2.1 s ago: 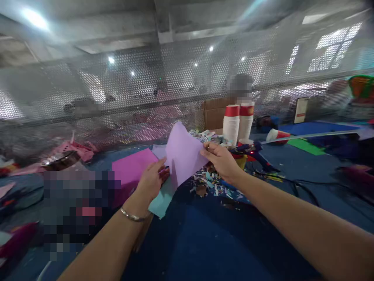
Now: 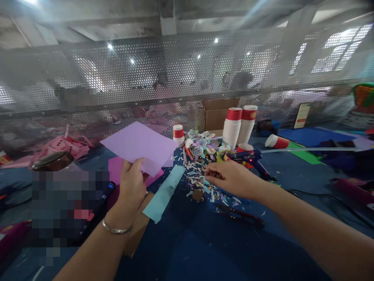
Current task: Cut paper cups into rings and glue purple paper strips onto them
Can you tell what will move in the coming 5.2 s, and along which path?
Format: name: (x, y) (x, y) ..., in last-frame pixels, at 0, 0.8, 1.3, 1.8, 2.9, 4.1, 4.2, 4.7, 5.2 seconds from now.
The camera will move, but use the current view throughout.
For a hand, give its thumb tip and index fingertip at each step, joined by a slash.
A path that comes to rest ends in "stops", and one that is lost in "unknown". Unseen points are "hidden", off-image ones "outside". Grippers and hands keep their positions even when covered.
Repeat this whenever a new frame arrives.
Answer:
light purple paper sheet: (140, 146) (143, 156) (144, 163) stops
dark-handled scissors: (241, 215) (226, 198) (227, 192) (223, 188) (228, 180) (228, 191) (230, 188) (224, 188) (227, 185)
red and white paper cup: (178, 132) (178, 132) (178, 130) hidden (205, 187) (210, 205) (208, 211) stops
red and white paper cup: hidden hidden hidden hidden hidden (181, 181) (187, 178) (202, 174) (205, 169)
red and white paper cup: hidden hidden hidden hidden hidden hidden hidden (186, 179) (180, 166)
right hand: (208, 178)/(209, 182) (230, 212)/(229, 208) (231, 213)/(230, 209) (231, 211)/(230, 208) (210, 186)/(212, 176) (213, 199)/(213, 184) (212, 197)/(211, 180) (212, 187)/(218, 187) (215, 181)/(223, 183)

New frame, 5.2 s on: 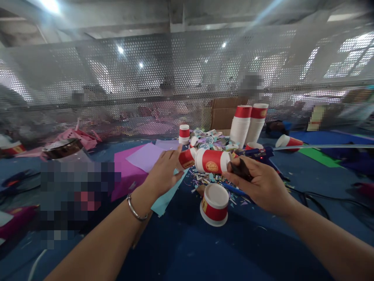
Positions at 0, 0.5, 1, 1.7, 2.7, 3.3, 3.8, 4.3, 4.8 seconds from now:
dark-handled scissors: (240, 169) (228, 174) (228, 173) (225, 167) (223, 168) (238, 159) (234, 154) (232, 153) (230, 155)
red and white paper cup: (215, 205) (217, 203) (208, 193) (189, 173) (200, 174) (211, 169) (209, 161) (211, 161) (207, 162)
red and white paper cup: (212, 162) (220, 150) stops
red and white paper cup: (186, 158) (178, 152) stops
left hand: (185, 173)/(189, 148) (234, 229)/(225, 177) (216, 188)/(210, 175) (193, 161)/(193, 158) (206, 173)/(197, 159) (212, 179)/(206, 162) (208, 167)/(209, 161) (210, 172)/(201, 158) (214, 173)/(211, 164)
right hand: (223, 172)/(231, 176) (217, 176)/(219, 177) (218, 173)/(215, 172) (218, 169)/(217, 183) (219, 165)/(224, 180) (223, 160)/(223, 166) (232, 156)/(226, 159) (229, 158)/(229, 166) (229, 161)/(226, 159)

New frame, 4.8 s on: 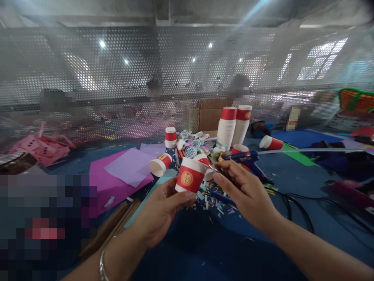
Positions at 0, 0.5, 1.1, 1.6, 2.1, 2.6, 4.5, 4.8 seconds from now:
dark-handled scissors: (215, 168) (203, 192) (200, 195) (201, 190) (199, 191) (199, 200) (203, 197) (203, 196)
red and white paper cup: (191, 176) (186, 171) (196, 177) (188, 170) (187, 171) (196, 180) (201, 175) (197, 174)
left hand: (197, 192)/(196, 179) (190, 186)/(186, 168) (196, 195)/(193, 171) (192, 187)/(188, 169) (190, 187)/(183, 168) (193, 195)/(189, 172) (199, 195)/(188, 166) (196, 188)/(192, 169)
right hand: (213, 176)/(211, 172) (197, 197)/(199, 203) (196, 198)/(202, 210) (197, 191)/(205, 206) (196, 191)/(202, 206) (195, 193)/(203, 210) (198, 185)/(206, 208) (197, 184)/(205, 204)

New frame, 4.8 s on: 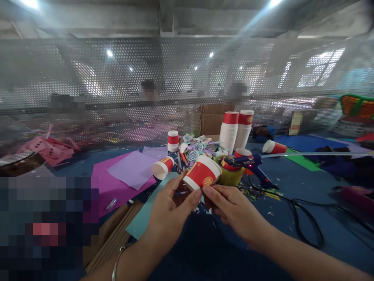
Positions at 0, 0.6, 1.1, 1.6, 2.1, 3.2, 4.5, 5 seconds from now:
left hand: (200, 188)/(196, 170) (196, 185)/(194, 170) (199, 193)/(194, 172) (192, 184)/(186, 171) (193, 186)/(189, 181) (197, 194)/(185, 177) (197, 188)/(186, 180) (197, 196)/(193, 192)
right hand: (201, 185)/(210, 206) (202, 184)/(207, 208) (202, 188)/(212, 212) (203, 185)/(211, 210) (203, 189)/(209, 214) (205, 190)/(210, 212) (203, 191)/(210, 215) (201, 193)/(206, 216)

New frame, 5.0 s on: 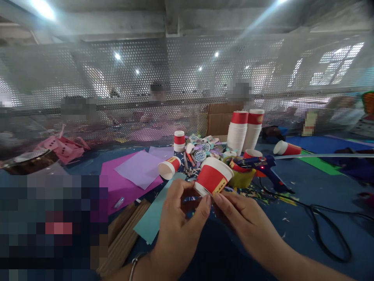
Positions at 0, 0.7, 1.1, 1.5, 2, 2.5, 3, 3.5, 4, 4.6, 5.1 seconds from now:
red and white paper cup: (213, 177) (216, 179) (207, 174) (215, 180) (204, 173) (216, 177) (212, 177) stops
left hand: (208, 197)/(203, 192) (210, 204)/(209, 194) (205, 190)/(191, 176) (207, 200)/(201, 185) (200, 193)/(190, 178) (209, 197)/(193, 177) (206, 189)/(198, 192) (207, 192)/(197, 191) (205, 198)/(199, 191) (206, 191)/(194, 184) (206, 190)/(195, 187)
right hand: (212, 193)/(217, 218) (212, 193)/(218, 219) (211, 191)/(220, 217) (217, 186)/(221, 213) (210, 190)/(217, 217) stops

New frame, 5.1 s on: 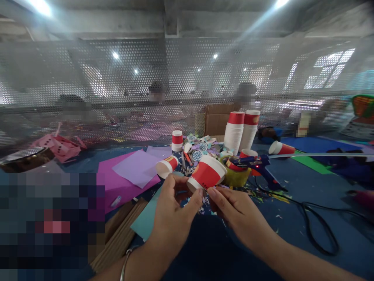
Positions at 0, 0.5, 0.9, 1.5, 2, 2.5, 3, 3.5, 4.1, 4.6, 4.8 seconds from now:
left hand: (202, 188)/(192, 185) (203, 189)/(192, 186) (202, 190)/(192, 188) (203, 192)/(191, 187) (203, 193)/(192, 186) (202, 195)/(194, 191) (205, 188)/(194, 184) (206, 191)/(196, 190) (204, 190)/(187, 178) (203, 191)/(191, 180) (205, 195)/(193, 183)

